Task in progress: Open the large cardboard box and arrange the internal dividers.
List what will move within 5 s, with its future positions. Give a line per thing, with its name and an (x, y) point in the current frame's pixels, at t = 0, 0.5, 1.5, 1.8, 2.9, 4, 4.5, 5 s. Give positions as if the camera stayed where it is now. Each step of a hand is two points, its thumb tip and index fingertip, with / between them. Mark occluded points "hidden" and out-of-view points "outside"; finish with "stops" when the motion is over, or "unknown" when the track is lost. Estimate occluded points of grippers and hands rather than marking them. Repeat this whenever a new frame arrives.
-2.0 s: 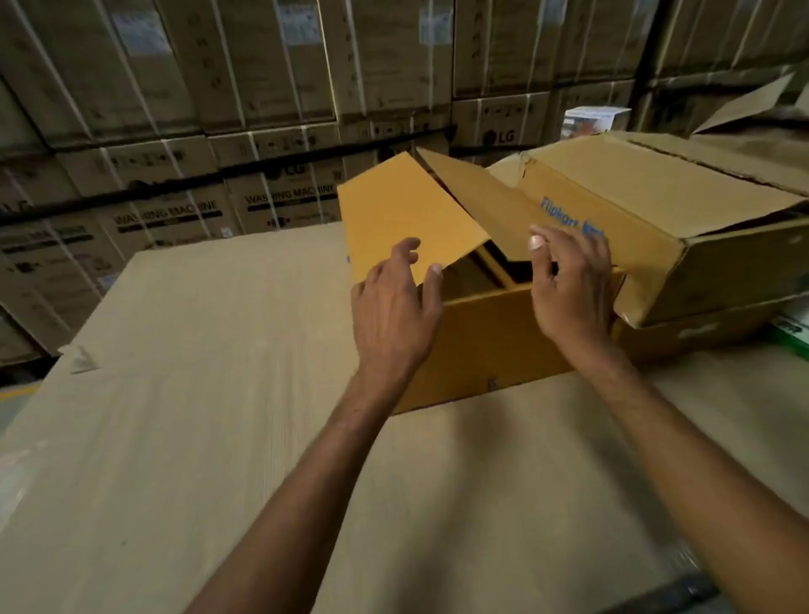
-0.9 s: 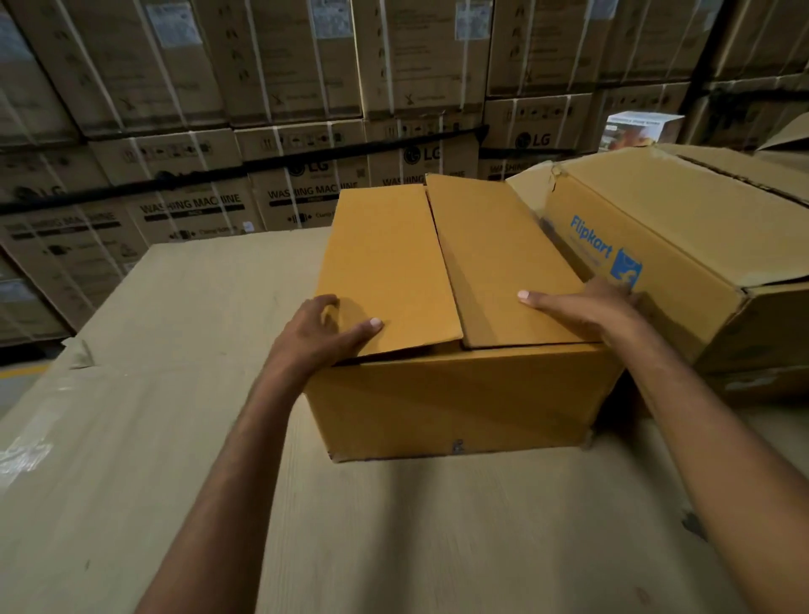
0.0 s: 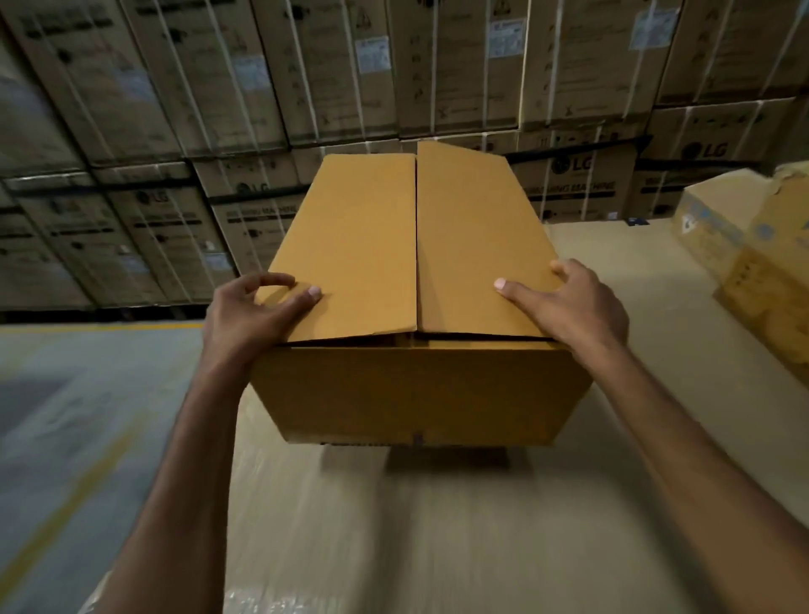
large yellow cardboard box: (417, 301) (258, 363) (214, 357) (216, 380) (300, 339) (207, 361) outside (308, 497)
left hand: (322, 286)/(296, 279) (260, 336)/(250, 324) (98, 350)/(47, 332) (172, 395)/(135, 377) (537, 239)/(542, 260) (375, 238)/(368, 236) (311, 263)/(308, 257) (371, 501)/(368, 446)
right hand: (501, 276)/(553, 259) (431, 327)/(478, 315) (178, 359)/(164, 329) (186, 370)/(181, 365) (513, 335)/(514, 314) (463, 228)/(472, 234) (431, 233)/(462, 292) (426, 483)/(409, 448)

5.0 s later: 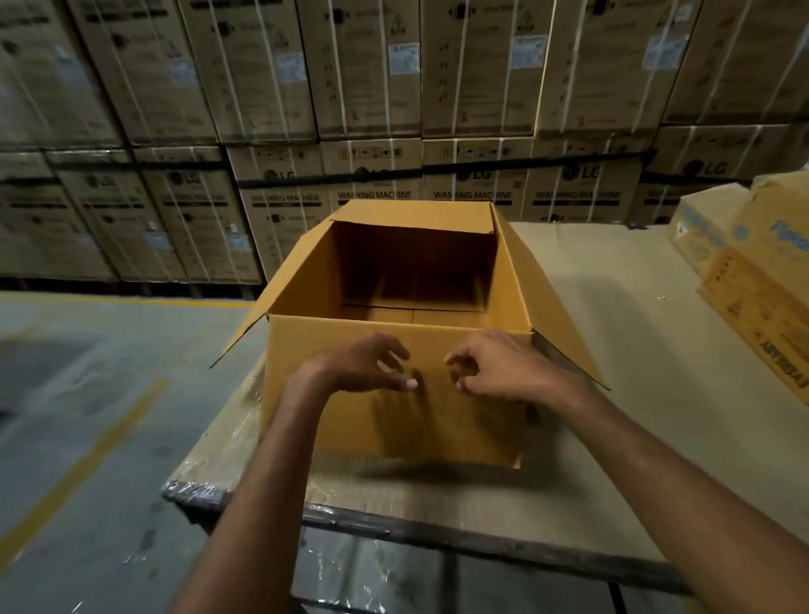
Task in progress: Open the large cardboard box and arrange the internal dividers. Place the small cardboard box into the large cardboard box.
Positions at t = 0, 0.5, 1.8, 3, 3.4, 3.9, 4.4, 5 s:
large yellow cardboard box: (404, 332) (400, 336) (404, 278) (381, 333) stops
left hand: (419, 383)/(413, 354) (385, 351)/(387, 341) (397, 210)/(395, 174) (422, 250)/(419, 241) (489, 280)/(469, 270) (638, 333)/(611, 311) outside/(807, 335) outside
right hand: (456, 381)/(444, 359) (450, 383)/(450, 360) (432, 215)/(435, 175) (451, 254)/(454, 226) (503, 273)/(505, 258) (647, 347)/(645, 330) outside outside

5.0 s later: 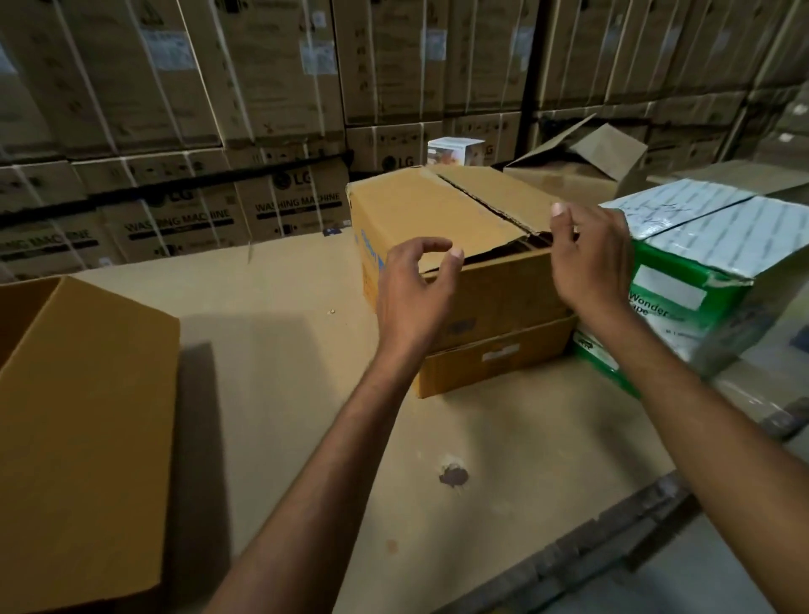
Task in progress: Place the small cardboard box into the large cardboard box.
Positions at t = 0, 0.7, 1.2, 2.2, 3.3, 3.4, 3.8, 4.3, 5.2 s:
brown Flipkart cardboard box: (474, 247) (480, 253) (453, 261) (94, 123) outside outside outside outside outside
left hand: (453, 248)/(450, 244) (450, 244)/(426, 237) (392, 253)/(351, 242) outside outside outside outside outside outside
right hand: (563, 207)/(555, 217) (544, 222)/(587, 219) (514, 232)/(557, 236) (173, 145)/(228, 99) outside outside outside outside outside

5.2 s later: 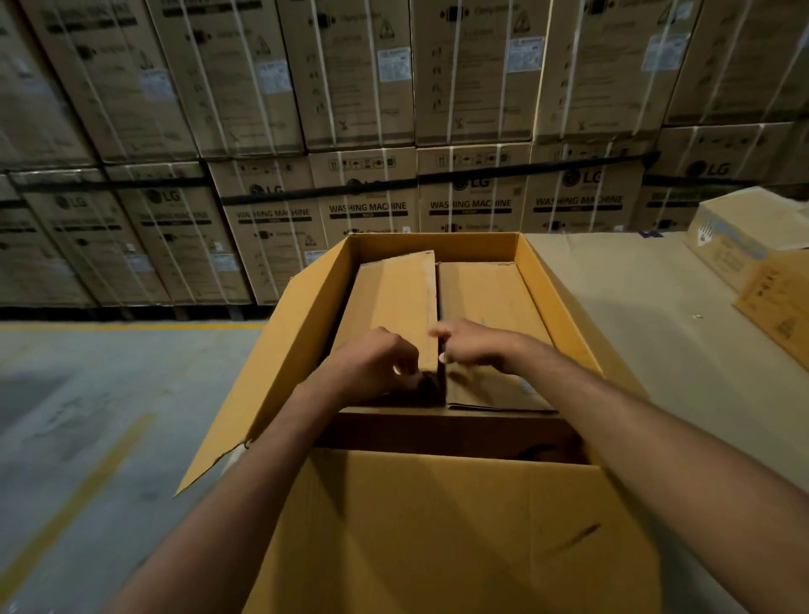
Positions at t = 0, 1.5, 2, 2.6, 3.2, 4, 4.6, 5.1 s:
brown Flipkart cardboard box: (440, 348) (415, 353) (434, 335) (437, 353) (424, 341) (434, 370) (424, 376) (425, 367)
left hand: (416, 377)/(417, 373) (457, 326)/(468, 329) (572, 344)/(597, 297) (437, 329)/(432, 329) (421, 296)/(408, 297) (420, 455)/(426, 413) (354, 346)/(339, 317) (393, 357)/(396, 319)
right hand: (447, 360)/(428, 334) (451, 315)/(457, 295) (604, 276)/(595, 263) (489, 317)/(494, 330) (465, 271)/(475, 300) (498, 455)/(445, 417) (413, 349)/(408, 310) (436, 352)/(427, 316)

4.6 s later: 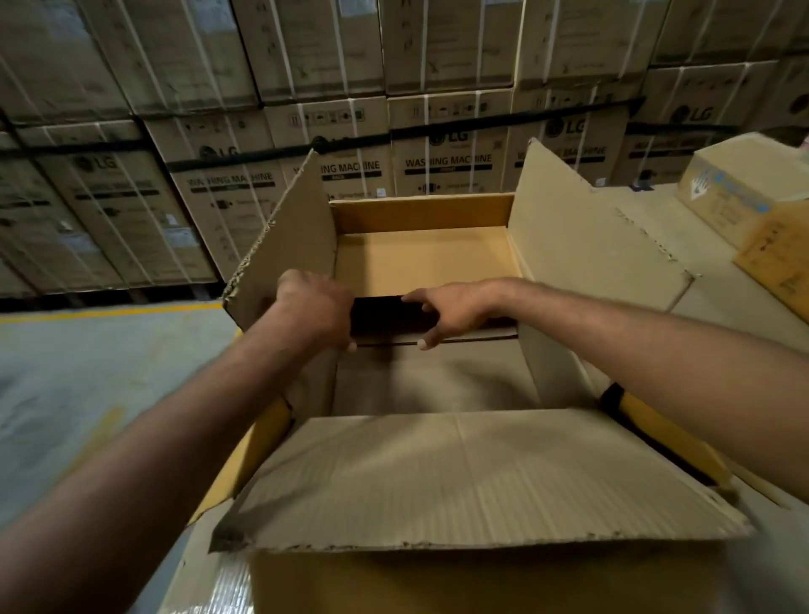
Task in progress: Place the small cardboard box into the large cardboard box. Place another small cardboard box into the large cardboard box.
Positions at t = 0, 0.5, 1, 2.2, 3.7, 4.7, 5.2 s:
brown Flipkart cardboard box: (436, 373) (429, 357) (423, 327) (430, 351) (465, 292) stops
orange Eveready cardboard box: (781, 257) (781, 257) (781, 257) (781, 257) (781, 257) (781, 257) outside
left hand: (355, 349)/(332, 313) (393, 347)/(392, 303) (362, 232)/(363, 181) (365, 263)/(362, 224) (753, 180)/(717, 151) outside outside
right hand: (421, 343)/(408, 295) (440, 338)/(426, 297) (455, 245)/(439, 187) (466, 269)/(458, 221) (744, 226)/(750, 192) outside outside

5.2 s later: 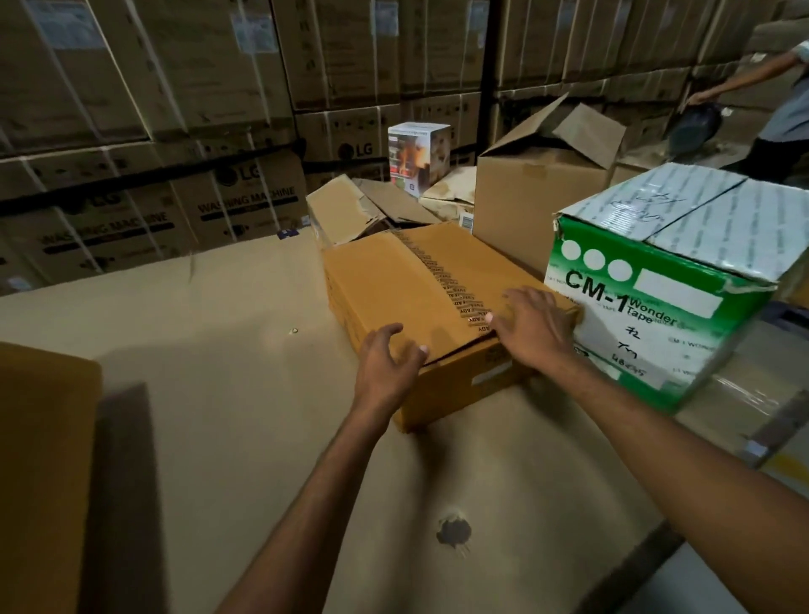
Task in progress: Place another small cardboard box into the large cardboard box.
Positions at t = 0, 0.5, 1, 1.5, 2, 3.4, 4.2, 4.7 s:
orange Eveready cardboard box: (442, 310) (444, 311) (436, 327) (391, 336) (225, 172) hidden outside outside
left hand: (423, 341)/(400, 324) (414, 341)/(388, 324) (375, 342)/(336, 349) (331, 383)/(276, 364) (55, 358)/outside unknown
right hand: (490, 315)/(505, 293) (484, 294)/(516, 278) (473, 305)/(518, 294) (444, 331)/(487, 295) (330, 282)/(404, 195) unknown

